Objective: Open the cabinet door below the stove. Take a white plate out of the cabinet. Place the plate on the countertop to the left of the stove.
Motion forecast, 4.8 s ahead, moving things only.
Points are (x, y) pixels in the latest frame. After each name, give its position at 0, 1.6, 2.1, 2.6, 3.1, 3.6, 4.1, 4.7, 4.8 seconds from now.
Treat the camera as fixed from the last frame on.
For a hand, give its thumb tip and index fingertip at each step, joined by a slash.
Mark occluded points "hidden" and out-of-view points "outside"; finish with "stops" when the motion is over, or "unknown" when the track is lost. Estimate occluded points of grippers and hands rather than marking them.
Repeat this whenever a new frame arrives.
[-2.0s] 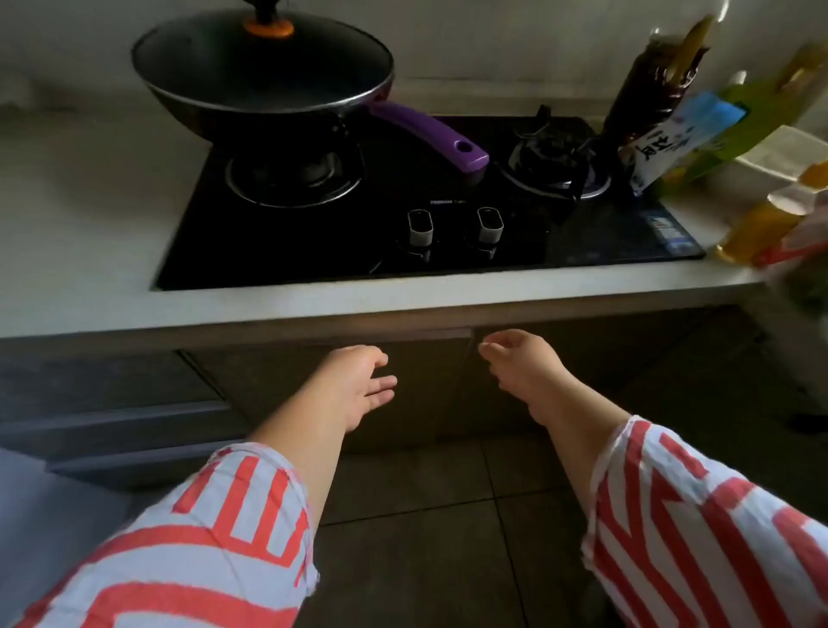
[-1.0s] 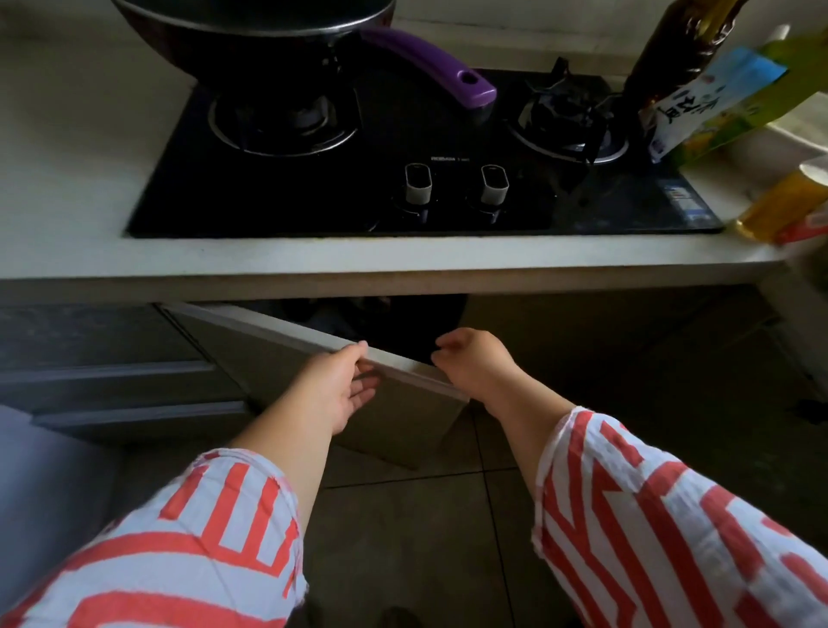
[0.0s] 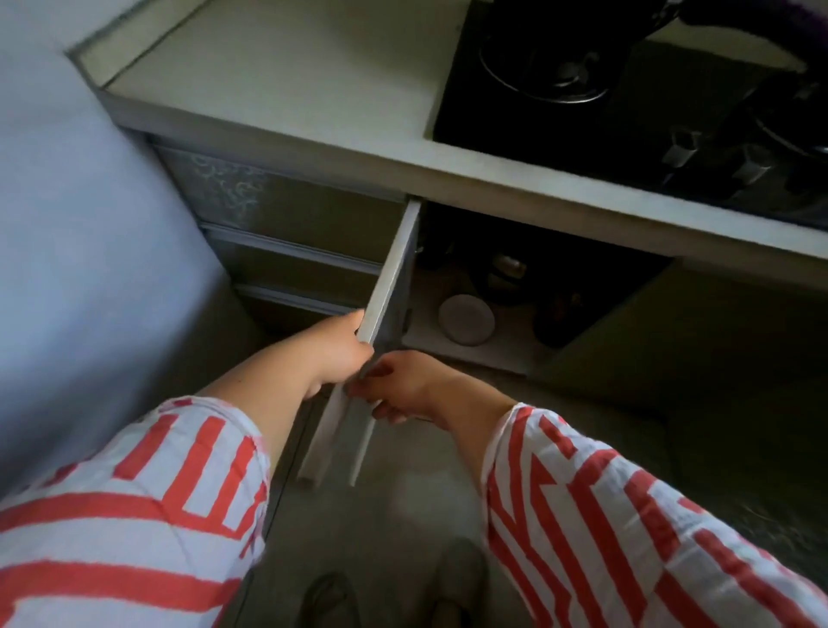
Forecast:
olive-brown cabinet door: (371, 347) (309, 330) stops
white plate with dark rim: (466, 319) (466, 319) (466, 319) (466, 319) (466, 323) (466, 344) (494, 350) (506, 313) (494, 296)
left hand: (372, 341)/(369, 305) (463, 300)/(470, 302) (455, 334)/(460, 336) (443, 329)/(447, 331) (436, 332)/(439, 332) (432, 337)/(427, 331) (442, 350)/(443, 348) (434, 310)/(426, 292) (417, 289)/(418, 271)
right hand: (345, 387)/(358, 391) (508, 332)/(505, 334) (491, 355)/(487, 354) (480, 339)/(479, 340) (470, 341)/(474, 347) (495, 365)/(493, 361) (540, 374)/(528, 370) (579, 327)/(562, 322) (572, 312)/(554, 308)

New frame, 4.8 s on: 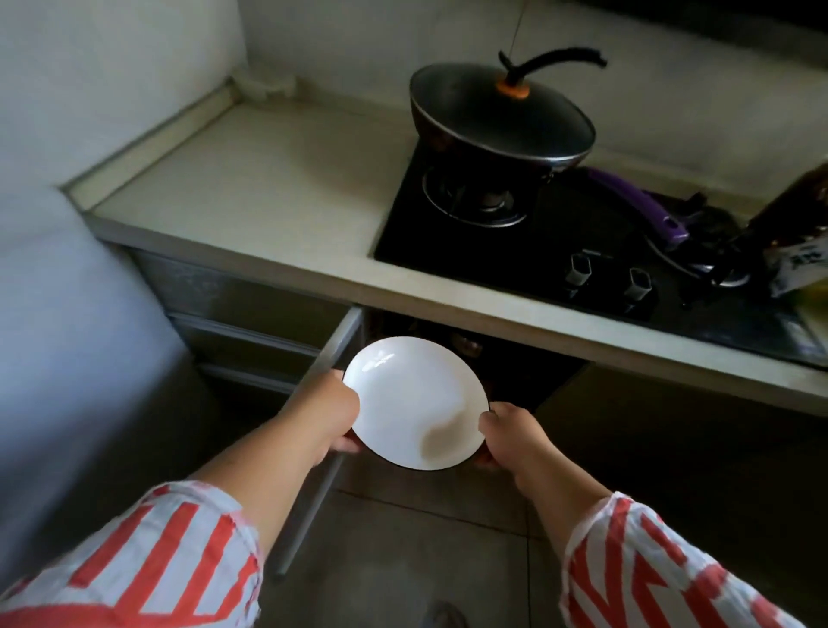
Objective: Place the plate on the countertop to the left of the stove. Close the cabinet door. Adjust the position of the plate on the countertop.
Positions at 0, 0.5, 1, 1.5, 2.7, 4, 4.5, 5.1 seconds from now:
olive-brown cabinet door: (314, 434) (314, 434) (314, 434) (314, 434) (297, 447) (440, 400) (445, 388) (440, 398)
white plate with dark rim: (415, 403) (310, 248) (320, 193) (317, 188) stops
left hand: (346, 397)/(352, 376) (215, 248)/(245, 234) (264, 204)/(277, 187) (271, 201)/(277, 194) (309, 389)/(297, 377) (491, 370)/(472, 355) (459, 343)/(442, 333) (377, 278)/(368, 274)
right hand: (486, 416)/(476, 408) (390, 271)/(377, 273) (377, 213)/(367, 211) (365, 209)/(355, 207) (414, 369)/(406, 373) (548, 414)/(544, 420) (541, 367)/(543, 370) (515, 321)/(513, 322)

